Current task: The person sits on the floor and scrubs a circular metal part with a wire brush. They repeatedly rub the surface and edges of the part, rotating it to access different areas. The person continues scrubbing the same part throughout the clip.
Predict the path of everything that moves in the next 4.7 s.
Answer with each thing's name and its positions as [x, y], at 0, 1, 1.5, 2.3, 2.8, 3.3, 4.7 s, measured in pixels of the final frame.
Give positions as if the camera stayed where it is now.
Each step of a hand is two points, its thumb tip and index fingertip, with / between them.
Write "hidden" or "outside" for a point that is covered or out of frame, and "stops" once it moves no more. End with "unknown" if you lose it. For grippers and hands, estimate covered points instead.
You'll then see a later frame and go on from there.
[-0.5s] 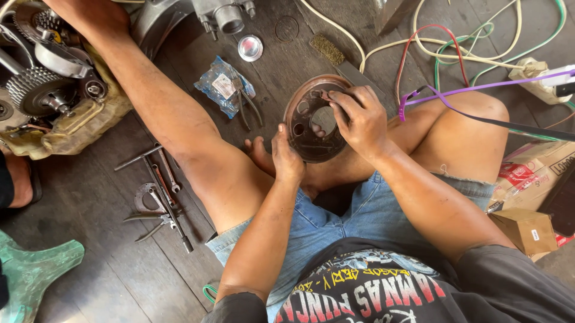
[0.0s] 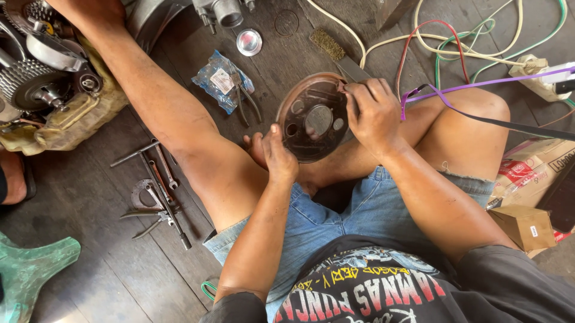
round metal clutch drum: [315, 118] [322, 139] [319, 143] [328, 146] [333, 136] [327, 128] [334, 129]
small piece of sandpaper: [342, 87] [321, 112] [311, 124] [319, 118] hidden hidden [327, 107]
left hand: [283, 126]/[294, 130] [296, 121]/[305, 131] [294, 123]/[297, 130] [291, 124]/[264, 132] [291, 130]/[317, 131] [287, 128]/[315, 133] [303, 124]/[322, 117]
right hand: [347, 91]/[344, 91] [333, 104]/[332, 107] [323, 118]/[321, 126] [323, 126]/[318, 126] [327, 125]/[323, 122] [331, 111]/[330, 113] [326, 108]/[328, 109]

